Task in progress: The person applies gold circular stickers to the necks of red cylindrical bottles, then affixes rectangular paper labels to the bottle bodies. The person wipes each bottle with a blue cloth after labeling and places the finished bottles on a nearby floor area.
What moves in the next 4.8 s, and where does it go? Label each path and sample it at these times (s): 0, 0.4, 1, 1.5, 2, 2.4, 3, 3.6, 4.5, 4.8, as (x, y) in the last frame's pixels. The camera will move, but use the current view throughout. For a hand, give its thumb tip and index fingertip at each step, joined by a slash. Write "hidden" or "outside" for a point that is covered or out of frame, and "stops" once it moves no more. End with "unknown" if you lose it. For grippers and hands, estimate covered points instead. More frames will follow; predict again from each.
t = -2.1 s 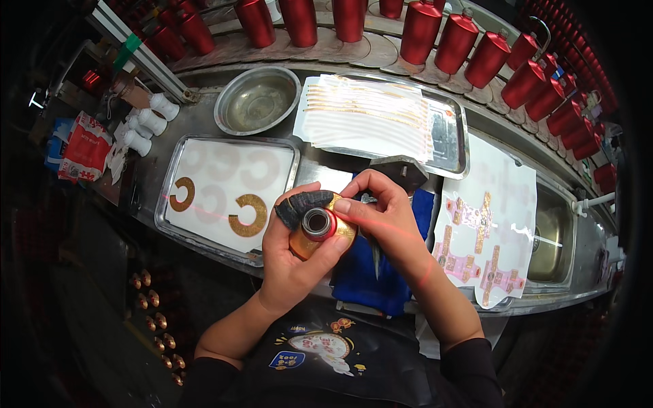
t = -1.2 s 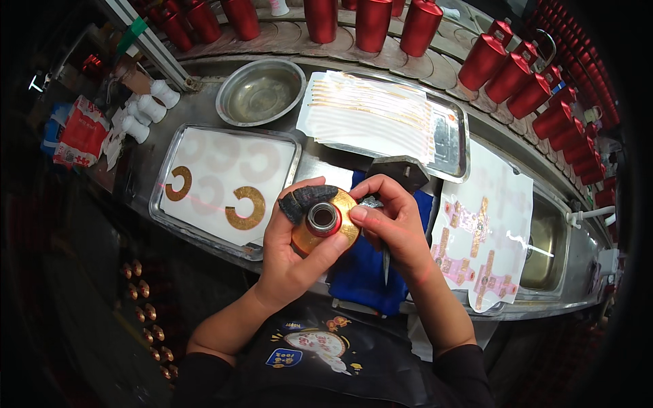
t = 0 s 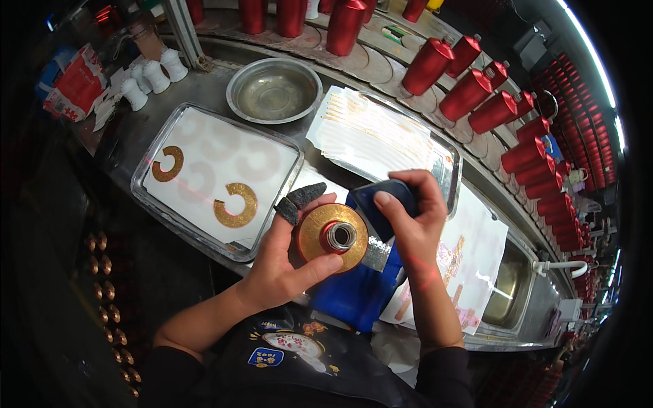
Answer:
dark blue scraper: (377, 206) (396, 221) (341, 269) (341, 274) (344, 261) (344, 259) (305, 276) (389, 241) (343, 190) (371, 201)
left hand: (335, 262)/(325, 192) (326, 259)/(331, 192) (344, 264)/(337, 206) (335, 272)/(339, 204) (348, 272)/(346, 207) (350, 269)/(335, 199) (348, 258)/(320, 194) (343, 274)/(330, 205) (337, 283)/(319, 207) (340, 276)/(323, 208)
right hand: (380, 197)/(389, 181) (386, 232)/(402, 216) (340, 288)/(334, 289) (348, 280)/(347, 285) (347, 272)/(351, 274) (344, 272)/(351, 275) (310, 298)/(296, 287) (385, 234)/(400, 218) (328, 182)/(333, 162) (373, 207)/(382, 190)

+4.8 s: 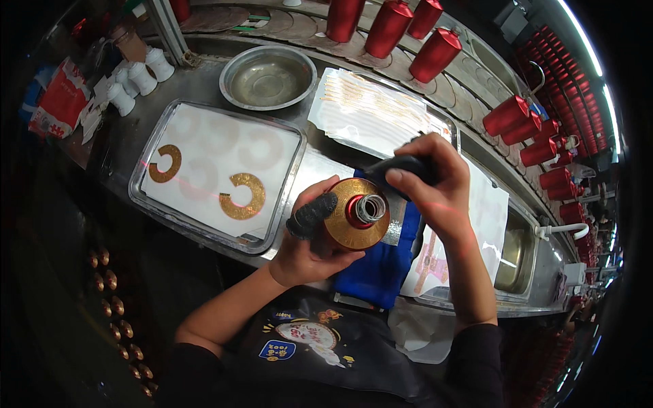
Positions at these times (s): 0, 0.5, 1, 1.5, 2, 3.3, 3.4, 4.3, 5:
red cylindrical bottle: (350, 217) (349, 212) (353, 212) (405, 249) (397, 243) (392, 241) stops
dark blue scraper: (387, 174) (352, 258) (362, 292) hidden hidden (448, 236) (445, 240) (466, 200) hidden
left hand: (361, 254)/(341, 186) (359, 238)/(328, 176) (361, 245)/(341, 179) (424, 259)/(380, 195) (420, 239)/(374, 202) (297, 93)/(285, 85) (299, 97)/(285, 90) (468, 143)/(469, 125) (349, 288)/(344, 274)
right hand: (389, 180)/(396, 162) (355, 280)/(347, 277) (361, 287)/(365, 280) (402, 284)/(423, 235) (391, 273)/(404, 231) (442, 203)/(452, 171) (438, 205)/(447, 173) (458, 166)/(445, 144) (385, 299)/(391, 302)

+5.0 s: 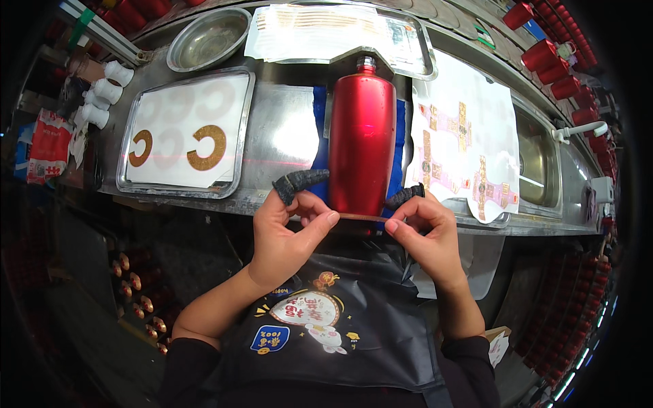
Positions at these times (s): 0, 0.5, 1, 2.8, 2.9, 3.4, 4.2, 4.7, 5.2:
thin gold strip sticker: (361, 217) (369, 213) (377, 214) (377, 216) (376, 215) (384, 213) (372, 216) (380, 213) (372, 213)
left hand: (332, 215)/(320, 198) (325, 209)/(317, 152) (352, 206)/(337, 151) (346, 235)/(344, 202) (345, 238)/(342, 213) (346, 236)/(351, 215) (344, 229)/(339, 194) (346, 229)/(359, 207) (365, 213)/(371, 178)
right hand: (386, 225)/(395, 228) (401, 217)/(409, 225) (406, 221)/(414, 226) (403, 218)/(411, 224) (403, 218)/(411, 224) (402, 217)/(409, 221) (401, 227)/(407, 230) (407, 215)/(413, 219) (398, 219)/(403, 217)

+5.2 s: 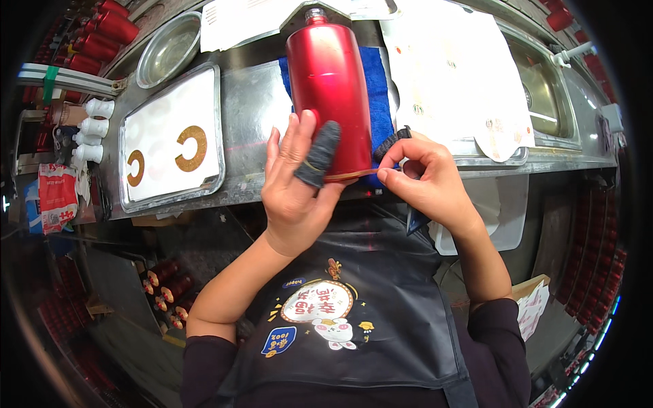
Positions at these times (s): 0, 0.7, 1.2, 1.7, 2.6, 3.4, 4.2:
left hand: (343, 177)/(336, 136) (330, 194)/(345, 173) (332, 198)/(311, 156) (334, 204)/(323, 186) (326, 202)/(316, 176) (326, 193)/(311, 156) (336, 185)/(321, 141)
right hand: (383, 177)/(388, 174) (389, 170)/(397, 172) (384, 181)/(391, 181) (394, 176)/(399, 177) (389, 176)/(395, 179) (371, 175)/(378, 177) (368, 174)/(374, 177)

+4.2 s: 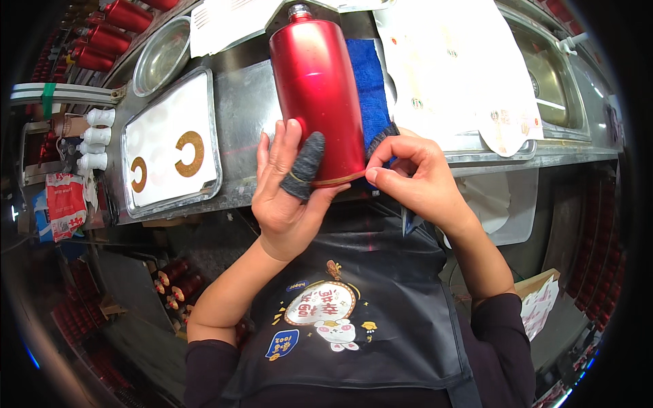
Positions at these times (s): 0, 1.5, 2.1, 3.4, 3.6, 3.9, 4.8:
red cylindrical bottle: (317, 99) (318, 98) (306, 103) (308, 96) (310, 90) (307, 96) (280, 96)
dark blue scraper: (410, 219) hidden (361, 237) (370, 221) (381, 220) hidden hidden
thin gold strip sticker: (340, 181) (347, 180) (321, 190) (344, 168) (333, 166) (318, 163) (285, 157)
left hand: (338, 185)/(320, 143) (317, 198)/(296, 159) (296, 186)/(272, 138) (319, 200)/(315, 183) (340, 199)/(332, 189) (317, 181)/(311, 137) (274, 161)/(251, 126)
right hand: (370, 174)/(376, 176) (323, 180)/(370, 140) (334, 181)/(359, 146) (363, 165)/(355, 139) (377, 168)/(366, 146) (340, 216)/(326, 198) (327, 200)/(326, 176)

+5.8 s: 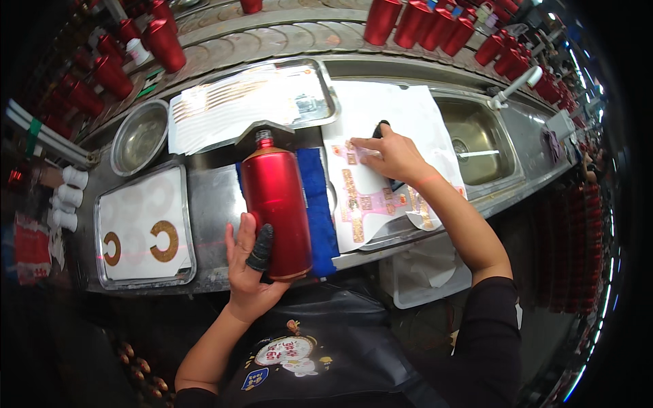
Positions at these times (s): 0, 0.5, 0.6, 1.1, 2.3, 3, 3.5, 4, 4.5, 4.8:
red cylindrical bottle: (276, 212) (276, 212) (276, 213) (277, 209) (275, 208) (274, 209) (271, 206) stops
dark blue scraper: (396, 182) (385, 137) (383, 125) (393, 98) (323, 180) hidden hidden hidden hidden hidden
pink and gold bottle label: (367, 157) (379, 150) (372, 139) (389, 111) (288, 205) (285, 204) (286, 206) (284, 209) stops
left hand: (298, 269)/(270, 223) (302, 275)/(259, 222) (302, 276)/(261, 222) (304, 272)/(254, 220) (282, 233)/(244, 183) (256, 243)/(238, 196) (283, 257)/(265, 200) (280, 256)/(242, 190) (281, 264)/(254, 203) (282, 261)/(256, 200)
right hand: (366, 159)/(357, 141) (360, 119)/(368, 92) (363, 109)/(371, 81) (370, 83)/(373, 82) (267, 158)/(271, 151) (298, 238)/(309, 166) (300, 253)/(285, 186) (295, 244)/(279, 178) (292, 254)/(272, 195) (292, 253)/(274, 194)

